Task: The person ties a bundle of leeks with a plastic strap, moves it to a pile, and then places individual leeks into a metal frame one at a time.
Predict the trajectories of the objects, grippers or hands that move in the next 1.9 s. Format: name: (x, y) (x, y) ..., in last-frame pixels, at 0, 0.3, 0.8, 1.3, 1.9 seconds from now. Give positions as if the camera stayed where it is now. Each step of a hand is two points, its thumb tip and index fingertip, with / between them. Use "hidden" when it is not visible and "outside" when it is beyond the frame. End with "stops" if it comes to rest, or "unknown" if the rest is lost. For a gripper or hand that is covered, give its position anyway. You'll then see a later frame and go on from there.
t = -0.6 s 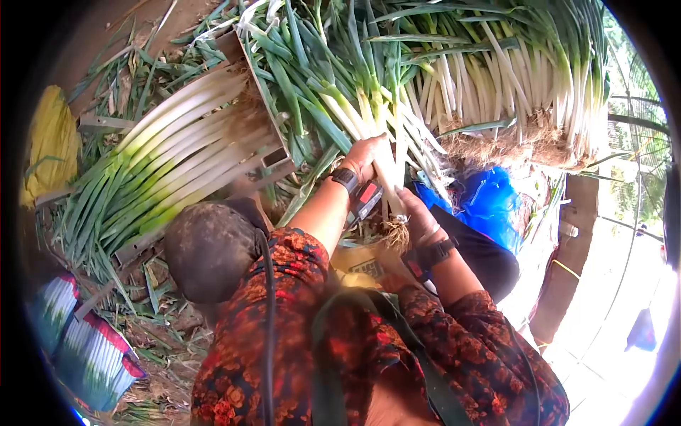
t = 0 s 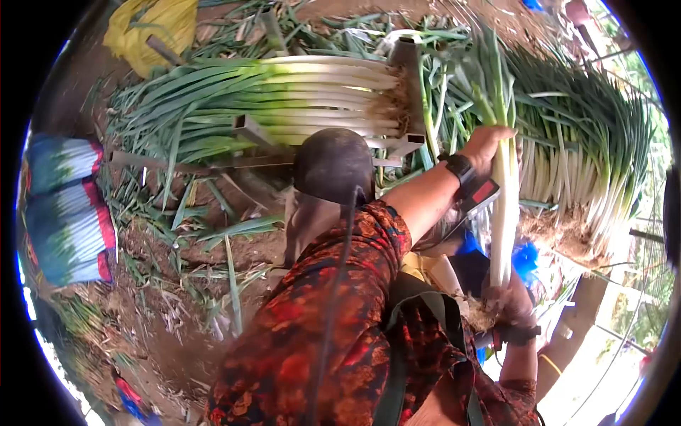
small bunch of leeks: (502, 160) (420, 34) (267, 95) (263, 97) (251, 109)
left hand: (512, 131)/(514, 135) outside (219, 88)/(235, 93) (254, 93)/(268, 105) (163, 96)/(167, 110)
right hand: (492, 291)/(489, 267) (433, 165)/(454, 125) (343, 89)/(343, 76) (355, 90)/(354, 78) (345, 96)/(345, 83)

